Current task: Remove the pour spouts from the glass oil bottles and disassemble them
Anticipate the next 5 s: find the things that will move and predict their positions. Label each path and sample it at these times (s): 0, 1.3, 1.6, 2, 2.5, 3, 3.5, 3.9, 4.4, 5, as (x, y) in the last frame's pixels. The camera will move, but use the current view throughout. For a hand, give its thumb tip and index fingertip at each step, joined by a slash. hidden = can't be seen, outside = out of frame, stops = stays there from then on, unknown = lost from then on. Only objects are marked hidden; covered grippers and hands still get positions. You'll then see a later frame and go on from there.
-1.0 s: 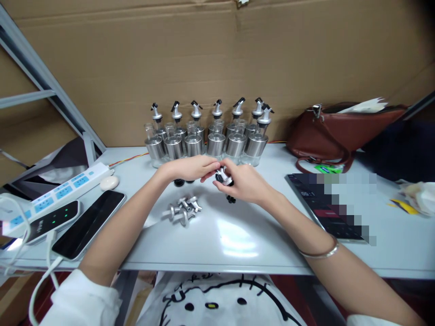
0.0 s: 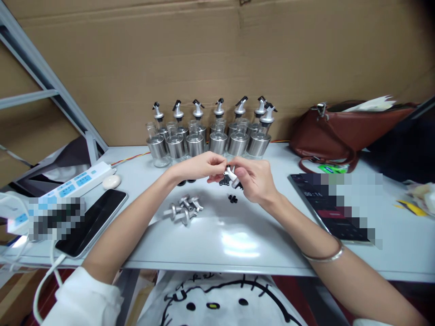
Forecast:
silver pour spout: (232, 175) (237, 168) (236, 167) (236, 167) (237, 167) (238, 167) (238, 168) (239, 167) (239, 169) (241, 161)
black rubber stopper: (239, 185) hidden hidden hidden hidden hidden hidden hidden hidden (248, 162)
left hand: (226, 172)/(219, 178) (233, 159)/(224, 169) (229, 155)/(222, 165) (241, 164)/(229, 168) (239, 162)/(224, 171) (229, 155)/(220, 172) (228, 155)/(218, 169) (231, 155)/(220, 170) (232, 157)/(218, 170) (233, 154)/(223, 168)
right hand: (239, 165)/(230, 175) (224, 170)/(230, 169) (225, 170)/(228, 169) (227, 176)/(230, 179) (232, 174)/(225, 173) (231, 170)/(236, 172) (232, 169)/(234, 168) (235, 165)/(236, 168) (233, 166)/(235, 171) (234, 161)/(236, 156)

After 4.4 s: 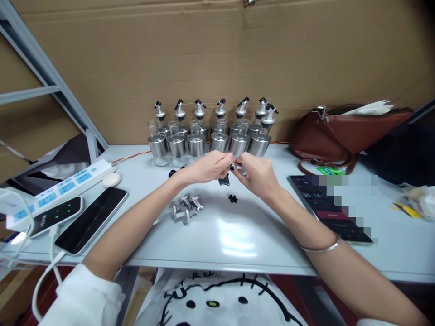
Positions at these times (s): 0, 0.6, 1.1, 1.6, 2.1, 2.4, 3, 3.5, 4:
silver pour spout: (240, 168) (242, 161) (216, 150) (210, 153) (213, 166) (220, 167) (224, 156) (224, 157) (223, 163)
black spout lever: hidden hidden hidden hidden hidden hidden (224, 145) (233, 147) (231, 157)
black rubber stopper: hidden (249, 162) (237, 166) (225, 169) (215, 172) (222, 174) (220, 168) (219, 163) hidden
left hand: (234, 157)/(219, 170) (234, 154)/(225, 168) (213, 144)/(208, 149) (209, 148)/(204, 152) (212, 159)/(211, 162) (218, 161)/(218, 163) (226, 163)/(224, 145) (220, 168)/(231, 143) (230, 172)/(236, 148)
right hand: (234, 166)/(236, 170) (235, 161)/(238, 156) (228, 170)/(230, 164) (219, 189)/(225, 179) (243, 170)/(230, 166) (229, 166)/(222, 165) (225, 163)/(226, 163) (229, 158)/(232, 160) (224, 163)/(231, 156)

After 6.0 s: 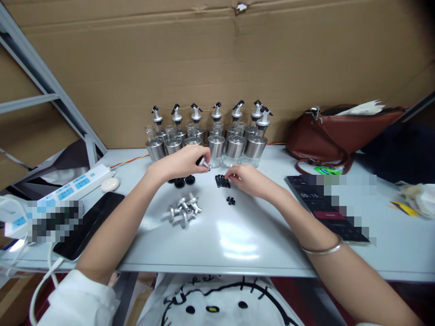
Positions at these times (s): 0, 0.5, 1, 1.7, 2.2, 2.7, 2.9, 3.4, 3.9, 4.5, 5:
silver pour spout: (205, 163) (206, 166) (207, 169) (221, 163) (222, 175) (218, 163) (208, 161) (205, 161) (206, 162) stops
small black spout cap: hidden hidden hidden (226, 164) (230, 167) (230, 162) (224, 162) (227, 178) (233, 194) (231, 198) (232, 199)
left hand: (208, 169)/(207, 166) (211, 173)/(207, 170) (214, 176)/(208, 174) (224, 160)/(216, 167) (231, 169)/(225, 175) (221, 166)/(215, 167) (213, 159)/(209, 160) (210, 159)/(206, 160) (211, 163)/(208, 163) (212, 166)/(207, 165) (211, 167)/(206, 167)
right hand: (232, 175)/(224, 180) (228, 185)/(215, 190) (239, 174)/(230, 179) (227, 159)/(231, 173) (229, 161)/(230, 171) (229, 158)/(234, 169) (226, 165)/(222, 165) (230, 180)/(226, 184) (240, 192)/(233, 197) (244, 201)/(225, 198) (244, 204)/(227, 201)

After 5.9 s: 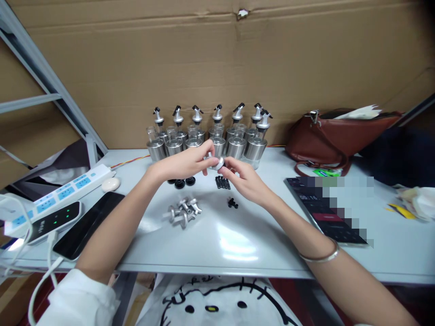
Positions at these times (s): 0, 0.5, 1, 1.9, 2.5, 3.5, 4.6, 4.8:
silver pour spout: (218, 163) (225, 162) (219, 161) (220, 159) (216, 161) (162, 139) (199, 187) (201, 194)
black rubber stopper: (224, 166) (232, 165) (226, 163) (228, 162) (223, 166) (196, 171) hidden hidden
left hand: (221, 160)/(213, 162) (223, 163)/(219, 168) (218, 162)/(216, 164) (218, 151)/(205, 163) (214, 158)/(197, 166) (161, 143)/(159, 144) (198, 187)/(192, 191) (200, 195)/(198, 195)
right hand: (219, 168)/(219, 172) (227, 155)/(230, 173) (222, 160)/(226, 171) (222, 164)/(222, 170) (222, 168)/(225, 176) (203, 172)/(198, 171) (202, 187)/(201, 185) (204, 196)/(206, 196)

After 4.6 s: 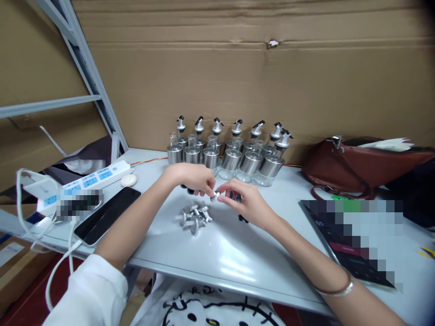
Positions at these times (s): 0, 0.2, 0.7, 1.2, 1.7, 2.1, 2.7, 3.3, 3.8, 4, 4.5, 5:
silver pour spout: (217, 195) (216, 202) (217, 217) (216, 217) stops
glass oil bottle with steel sleeve: (271, 167) (271, 167) (271, 167) (271, 167) (271, 167) (271, 167) (287, 172) (237, 226) (237, 233) (234, 238) (238, 247) (237, 248)
silver pour spout with black lever: (284, 139) (284, 139) (284, 139) (284, 139) (284, 139) (284, 139) (303, 137) (252, 189) (248, 200) (248, 205) (264, 214) (263, 215)
left hand: (213, 195)/(206, 197) (214, 203)/(211, 203) (213, 206)/(214, 207) (211, 206)/(214, 206) (211, 204)/(211, 203) (216, 174)/(210, 173) (225, 172)/(218, 184) (252, 246)/(248, 189) (247, 245)/(246, 234) (246, 250)/(240, 239) (245, 277)/(259, 255) (239, 272)/(256, 249)
right hand: (217, 196)/(216, 194) (218, 205)/(220, 205) (219, 215)/(218, 216) (219, 215)/(216, 214) (224, 203)/(221, 206) (273, 155)/(281, 146) (287, 141)/(296, 139) (231, 189)/(239, 190) (228, 197)/(250, 207) (229, 202)/(248, 216) (246, 219)/(248, 238) (240, 208)/(237, 232)

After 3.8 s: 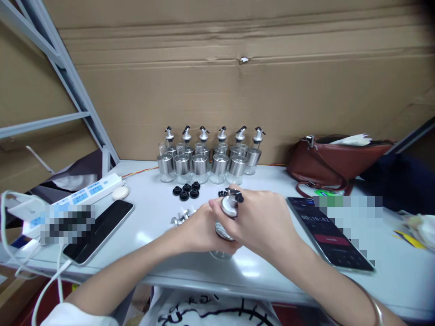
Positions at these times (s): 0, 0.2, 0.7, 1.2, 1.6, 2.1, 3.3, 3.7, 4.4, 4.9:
glass oil bottle with steel sleeve: (224, 235) (222, 240) (223, 248) (222, 249) (222, 246) (225, 250) (252, 188) (258, 172) (253, 168) (253, 168)
silver pour spout with black lever: (231, 202) (231, 207) (241, 213) (240, 215) (236, 214) (233, 201) (269, 145) (275, 134) (267, 147) (227, 190)
left hand: (235, 245)/(233, 235) (234, 251)/(228, 240) (232, 276)/(245, 253) (228, 272)/(243, 248) (230, 271)/(238, 243) (232, 282)/(238, 257) (192, 171)/(206, 172) (173, 165)/(179, 167) (188, 168)/(189, 171) (220, 202)/(219, 218)
right hand: (212, 201)/(233, 209) (213, 205)/(231, 217) (223, 220)/(229, 237) (218, 210)/(218, 232) (228, 230)/(221, 213) (242, 198)/(223, 205) unknown

